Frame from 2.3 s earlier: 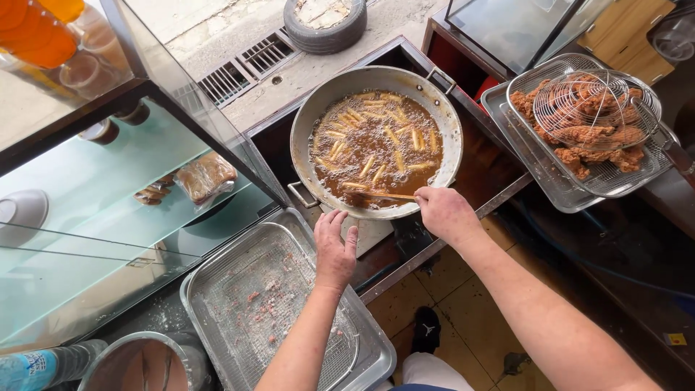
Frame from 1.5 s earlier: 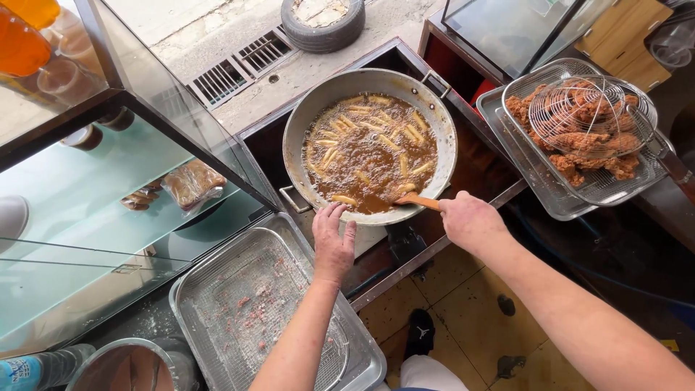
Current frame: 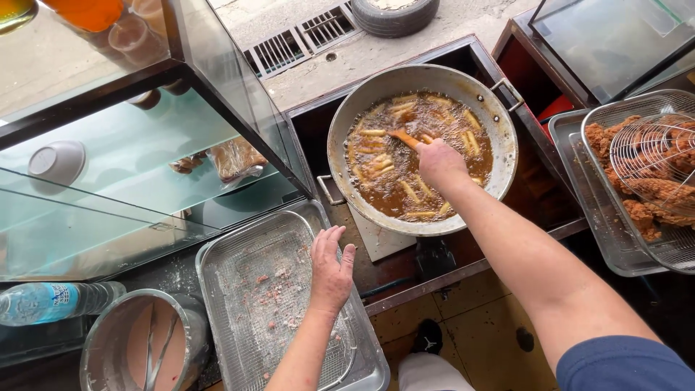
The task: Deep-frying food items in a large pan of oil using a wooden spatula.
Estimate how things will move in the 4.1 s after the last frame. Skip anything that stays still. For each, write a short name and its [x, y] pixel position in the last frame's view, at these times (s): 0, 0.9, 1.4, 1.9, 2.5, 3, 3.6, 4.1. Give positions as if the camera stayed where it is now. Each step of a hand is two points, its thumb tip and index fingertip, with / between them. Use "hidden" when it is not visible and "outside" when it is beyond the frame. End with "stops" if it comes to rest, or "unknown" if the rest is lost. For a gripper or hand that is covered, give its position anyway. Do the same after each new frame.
wooden spatula: [410, 141] [423, 196] [410, 192] [441, 171] [466, 179] [489, 230] [462, 258] [445, 266]
left hand: [354, 247]/[342, 229] [361, 255]/[355, 235] [363, 257]/[356, 238] [357, 260]/[349, 242] [357, 263]/[351, 242] [389, 265]/[384, 245] [403, 323]/[397, 301] [373, 325]/[369, 300]
right hand: [425, 156]/[421, 152] [449, 206]/[438, 200] [428, 213]/[421, 203] [451, 192]/[454, 186] [495, 197]/[494, 188] [512, 273]/[513, 256] [480, 310]/[479, 282] [460, 323]/[461, 289]

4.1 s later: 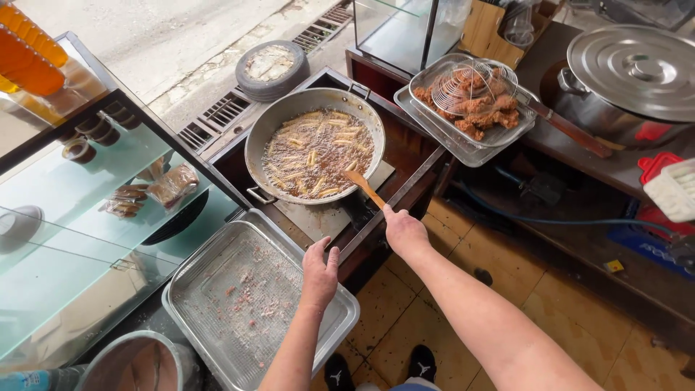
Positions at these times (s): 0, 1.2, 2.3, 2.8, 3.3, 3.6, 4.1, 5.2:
wooden spatula: [369, 191] [349, 202] [350, 201] [350, 201] [351, 201] [348, 202] [346, 202] [351, 199]
left hand: [336, 250]/[327, 238] [307, 236]/[309, 248] [263, 203]/[269, 193] [181, 123]/[132, 90] [176, 113]/[109, 78] [171, 107]/[112, 79] [166, 106]/[109, 78] [172, 102]/[113, 75]
right hand: [397, 224]/[389, 204] [369, 243]/[369, 222] [371, 241]/[370, 221] [367, 239]/[370, 221] [365, 240]/[370, 223] [363, 240]/[368, 222] [365, 239]/[368, 221] [369, 239]/[372, 218]

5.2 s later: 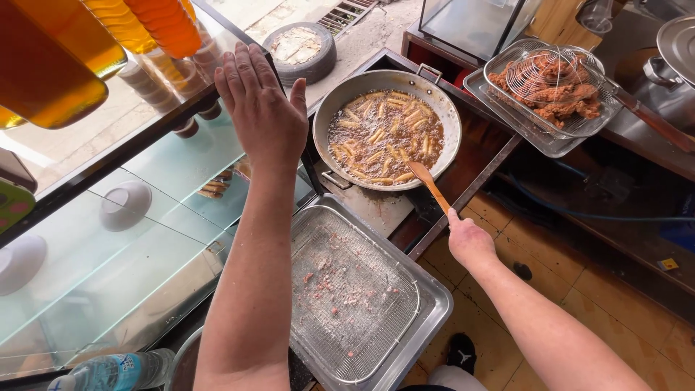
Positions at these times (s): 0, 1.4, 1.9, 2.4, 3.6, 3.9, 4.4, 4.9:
wooden spatula: [433, 189] [448, 174] [470, 157] [465, 142] [412, 122] [414, 130] [429, 140] [437, 136]
left hand: [301, 79]/[248, 46] [394, 218]/[391, 219] [413, 216]/[401, 204] [433, 194]/[422, 183] [414, 196]/[398, 190] [417, 199]/[401, 193] [423, 200]/[408, 192] [417, 213]/[403, 202]
right hand: [457, 230]/[455, 209] [485, 195]/[475, 187] [501, 163]/[498, 159] [489, 142]/[486, 145] [432, 126]/[426, 126] [434, 129]/[426, 131] [446, 128]/[444, 131] [467, 133]/[463, 134]

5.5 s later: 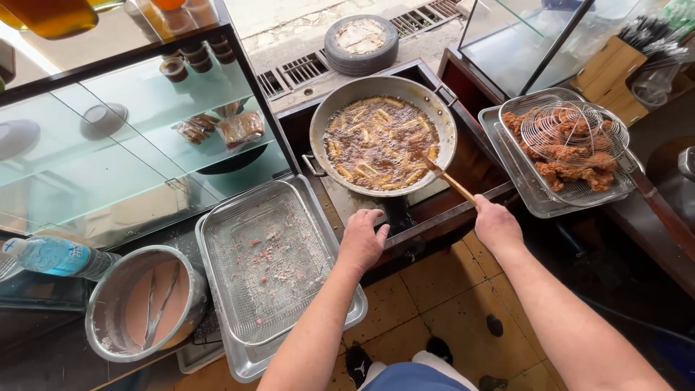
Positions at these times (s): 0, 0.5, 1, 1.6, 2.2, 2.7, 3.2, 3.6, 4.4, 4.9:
wooden spatula: [450, 180] [449, 187] [452, 201] [443, 210] [446, 182] [435, 155] [430, 152] [420, 145] [416, 164] [403, 155]
left hand: [387, 227]/[380, 213] [419, 237]/[409, 225] [430, 272]/[415, 259] [431, 306]/[413, 290] [432, 277]/[415, 262] [436, 241]/[418, 232] [431, 237]/[413, 232] [430, 235]/[412, 230] [424, 238]/[405, 235] [422, 237]/[404, 235]
right hand: [479, 202]/[476, 198] [485, 221]/[474, 204] [487, 227]/[474, 212] [477, 235]/[466, 222] [482, 199]/[474, 195] [458, 156]/[453, 156] [449, 147]/[443, 150] [446, 140]/[439, 142] [438, 160]/[433, 161] [430, 151]/[422, 153]

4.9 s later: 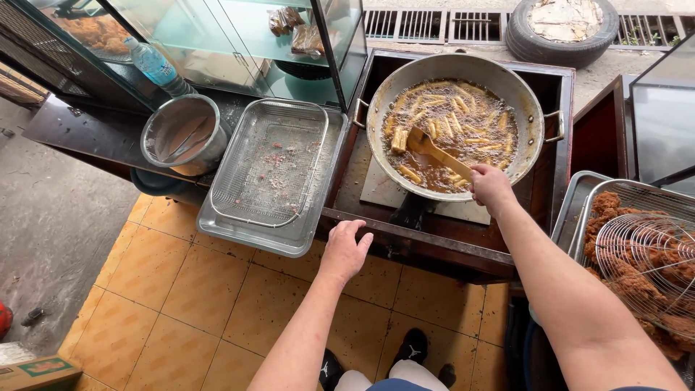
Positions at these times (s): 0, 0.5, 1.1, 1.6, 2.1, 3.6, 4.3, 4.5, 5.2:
wooden spatula: [443, 156] [444, 145] [427, 146] [436, 139] [447, 149] [428, 159] [415, 157] [407, 150] [421, 153]
left hand: [371, 236]/[363, 223] [366, 235]/[358, 222] [360, 232]/[352, 219] [358, 226]/[350, 214] [358, 209]/[354, 197] [345, 204]/[345, 193] stops
right hand: [472, 172]/[466, 169] [471, 161]/[468, 159] [451, 156]/[450, 157] [459, 151]/[456, 151] [472, 169]/[467, 170] [451, 178]/[449, 178] [440, 169]/[440, 171] [429, 161]/[432, 166] [445, 161]/[448, 163]

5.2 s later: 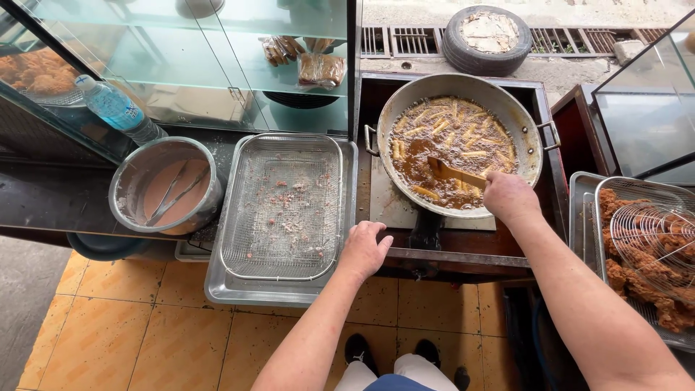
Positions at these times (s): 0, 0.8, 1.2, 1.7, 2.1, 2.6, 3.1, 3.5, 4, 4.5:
wooden spatula: [459, 176] [478, 170] [478, 160] [469, 156] [469, 160] [465, 162] [475, 161] [486, 162] [495, 162] [496, 170]
left hand: [391, 239]/[383, 228] [427, 230]/[415, 220] [441, 228]/[436, 218] [417, 231]/[425, 235] [407, 229]/[409, 225] [416, 226]/[413, 216] [419, 229]/[415, 219] [418, 231]/[413, 221] [422, 228]/[418, 219] [424, 227]/[420, 218]
right hand: [491, 182]/[489, 183] [514, 177]/[506, 176] [510, 160]/[501, 165] [504, 156]/[495, 161] [503, 162]/[494, 165] [495, 164]/[489, 171] [509, 158]/[501, 161] [522, 158]/[513, 162] [535, 161]/[525, 164] [531, 169]/[525, 170]

